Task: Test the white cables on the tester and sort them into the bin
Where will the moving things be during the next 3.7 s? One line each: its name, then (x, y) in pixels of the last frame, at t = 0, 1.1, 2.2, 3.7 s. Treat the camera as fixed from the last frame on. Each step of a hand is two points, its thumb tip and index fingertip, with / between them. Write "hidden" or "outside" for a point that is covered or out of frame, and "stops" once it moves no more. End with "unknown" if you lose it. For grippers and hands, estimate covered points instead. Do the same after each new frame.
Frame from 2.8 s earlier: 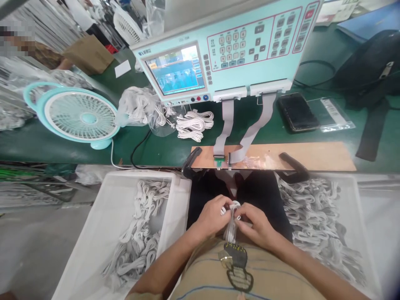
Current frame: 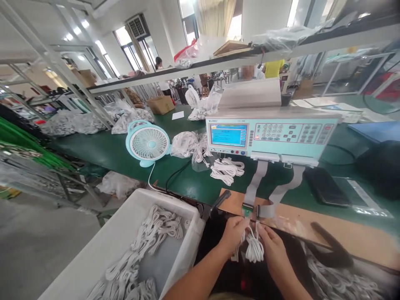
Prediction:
coiled white cable: (237, 251) (270, 282) (273, 267) (256, 247)
left hand: (250, 219)/(249, 232) (271, 255)/(270, 254) (263, 279)/(258, 285) (253, 232)/(252, 238)
right hand: (258, 227)/(255, 228) outside (272, 266)/(272, 265) (258, 231)/(261, 239)

